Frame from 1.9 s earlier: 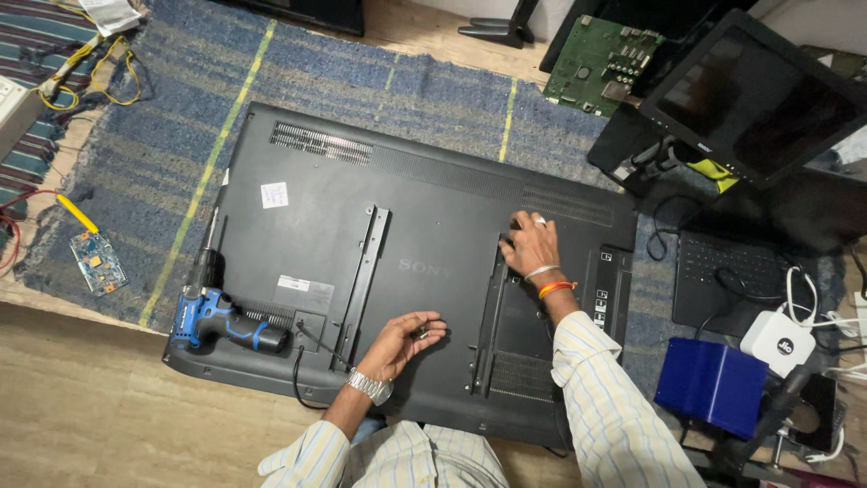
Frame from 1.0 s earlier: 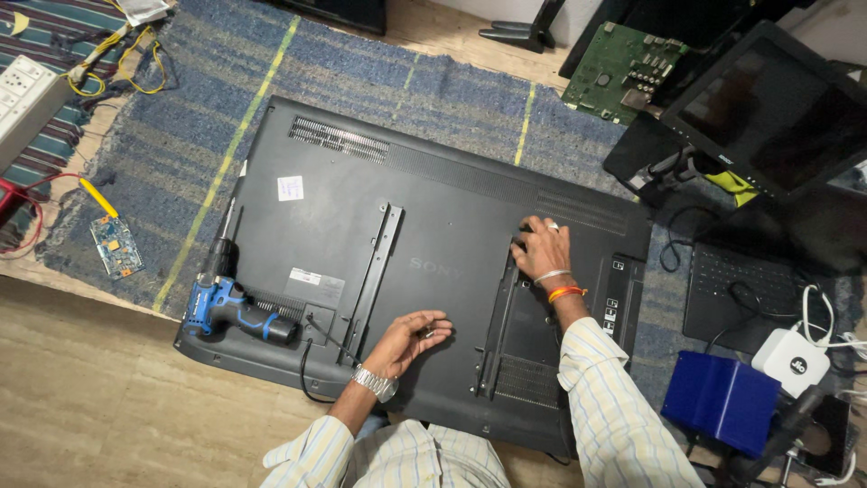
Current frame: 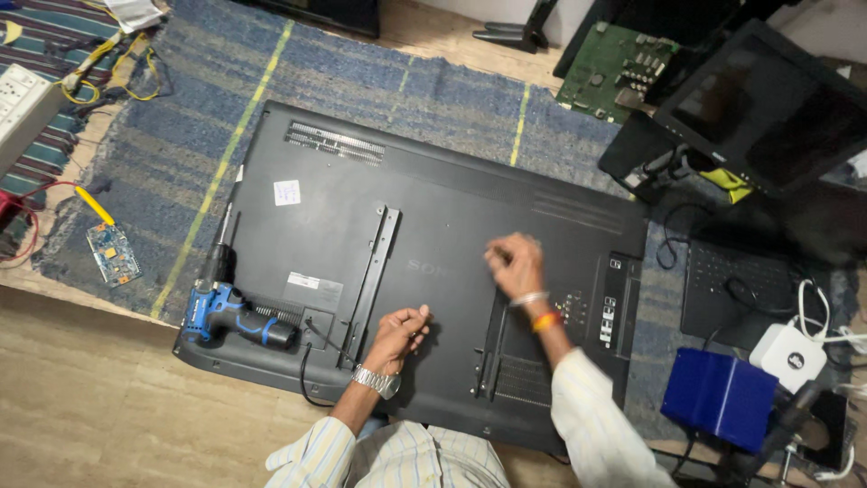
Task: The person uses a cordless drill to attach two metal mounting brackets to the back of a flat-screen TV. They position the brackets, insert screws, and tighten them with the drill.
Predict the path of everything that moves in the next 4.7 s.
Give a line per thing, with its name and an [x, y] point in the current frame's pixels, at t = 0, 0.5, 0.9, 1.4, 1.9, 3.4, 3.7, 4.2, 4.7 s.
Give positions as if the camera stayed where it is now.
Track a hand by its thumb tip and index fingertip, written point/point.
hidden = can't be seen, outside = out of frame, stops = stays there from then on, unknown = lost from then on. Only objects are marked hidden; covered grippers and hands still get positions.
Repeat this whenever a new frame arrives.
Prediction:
dark metal mounting bracket: [493, 321] [493, 321] [493, 321] [509, 335] [507, 330] stops
small silver screw: hidden [434, 301] [521, 355] [495, 396] [482, 396] stops
left hand: [427, 310]/[428, 322] [412, 302]/[415, 319] [462, 348]/[458, 346] [482, 369]/[489, 362] stops
right hand: [484, 258]/[487, 251] [444, 296]/[441, 289] [526, 353]/[521, 346] [494, 398]/[494, 387] [491, 398]/[489, 391] stops

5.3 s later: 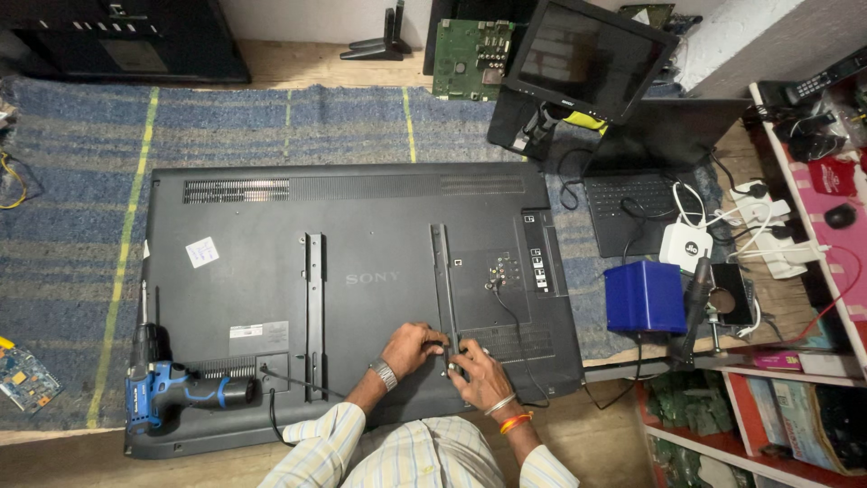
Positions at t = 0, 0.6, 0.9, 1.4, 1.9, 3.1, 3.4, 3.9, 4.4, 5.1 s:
small silver screw: hidden hidden hidden [355, 315] [334, 254] [324, 245] [307, 242] [305, 241] hidden hidden
left hand: [444, 353]/[447, 341] [437, 344]/[439, 322] [393, 329]/[401, 317] [346, 315]/[352, 301] [309, 257]/[298, 262] stops
right hand: [451, 374]/[453, 363] [451, 370]/[454, 363] [445, 333]/[442, 325] [357, 313]/[356, 307] [331, 256]/[333, 249] [324, 242]/[327, 237] [305, 244]/[307, 237] stops

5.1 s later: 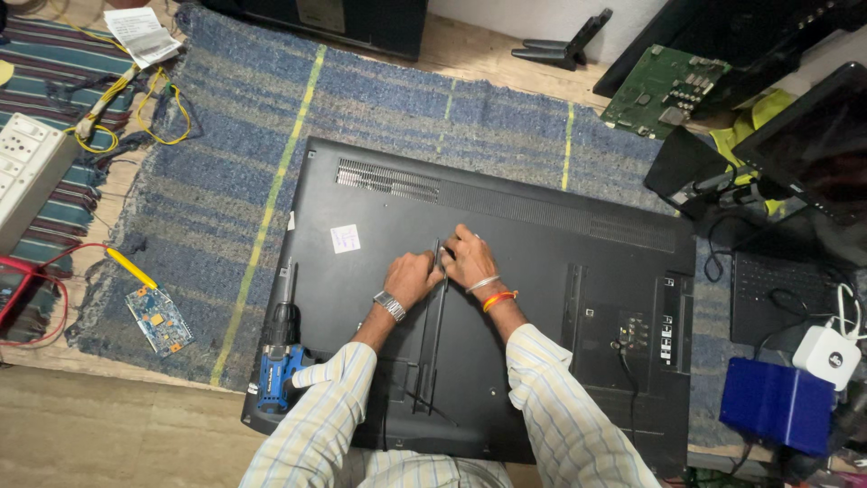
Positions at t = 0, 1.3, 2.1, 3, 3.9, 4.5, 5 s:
left hand: [439, 269]/[428, 266] [408, 325]/[414, 310] [427, 420]/[412, 404] [410, 418]/[402, 415] [406, 425]/[414, 401] stops
right hand: [441, 252]/[443, 244] [430, 312]/[431, 302] [442, 386]/[440, 376] [417, 415]/[421, 405] stops

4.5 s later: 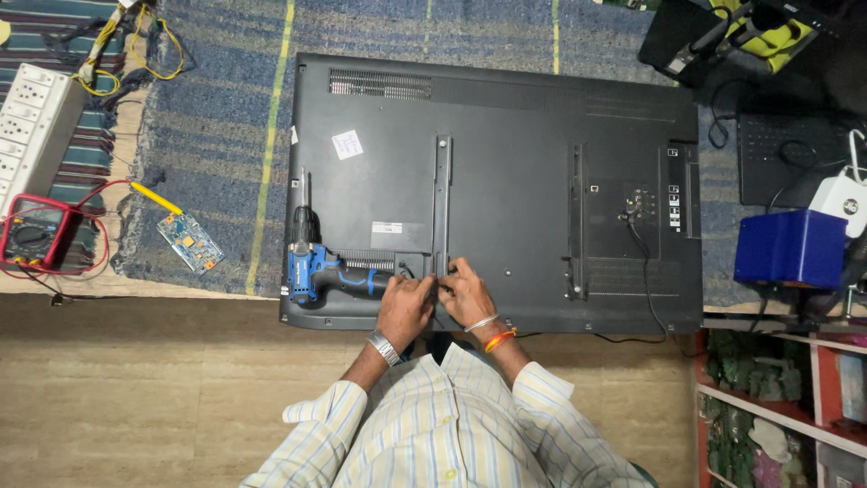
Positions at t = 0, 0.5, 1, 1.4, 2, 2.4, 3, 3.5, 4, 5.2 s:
blue and black cordless drill: [314, 267] [314, 267] [314, 267] [314, 267] [320, 267] [306, 261] [513, 304] [506, 273] stops
left hand: [428, 300]/[433, 278] [428, 301]/[433, 277] [428, 299]/[432, 277] [427, 297]/[432, 276] [346, 289]/[335, 268] [259, 295]/[236, 288] [429, 306]/[431, 278] [431, 299]/[431, 283] [439, 296]/[436, 282] [421, 261]/[425, 255]
right hand: [441, 289]/[440, 280] [442, 292]/[439, 277] [442, 291]/[437, 275] [442, 292]/[439, 277] [381, 283]/[385, 265] [329, 289]/[326, 242] [503, 338]/[518, 317] [516, 306]/[522, 275] [479, 206]/[484, 201] [443, 292]/[442, 282]

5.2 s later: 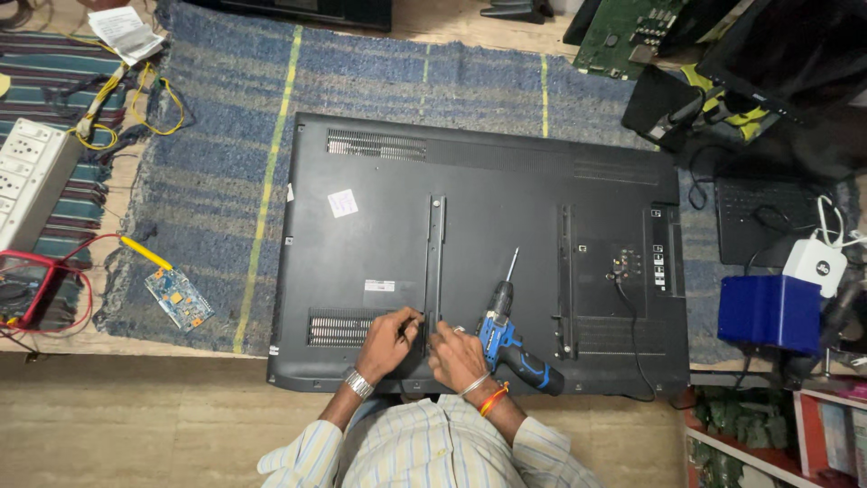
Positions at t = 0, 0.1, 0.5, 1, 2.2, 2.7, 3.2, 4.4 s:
left hand: [414, 326]/[418, 319] [417, 332]/[420, 320] [437, 269]/[429, 246] [434, 255]/[436, 229] [437, 251]/[436, 227] stops
right hand: [435, 355]/[435, 345] [441, 349]/[442, 340] [445, 214]/[449, 206] [439, 208]/[440, 199] [486, 207]/[482, 199] [456, 201]/[455, 195] [441, 201]/[439, 193] [436, 201]/[440, 197]

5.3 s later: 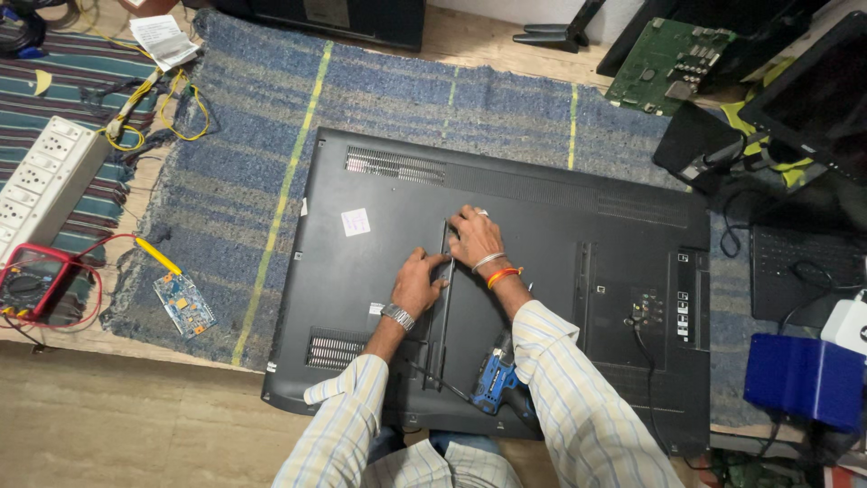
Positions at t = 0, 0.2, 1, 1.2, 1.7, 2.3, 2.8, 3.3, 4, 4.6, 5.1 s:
small silver screw: [480, 253] [480, 253] [480, 253] [480, 253] [478, 274] [421, 407] hidden hidden hidden hidden hidden
left hand: [447, 284]/[448, 256] [447, 284]/[448, 256] [445, 285]/[447, 259] [429, 328]/[434, 311] [421, 382]/[418, 371] [415, 403]/[423, 380] [413, 400]/[437, 364] stops
right hand: [453, 236]/[452, 222] [453, 236]/[453, 224] [485, 240]/[491, 229] [529, 284]/[532, 274] [479, 272]/[480, 264] [425, 403]/[428, 394] [425, 395]/[424, 387] stops

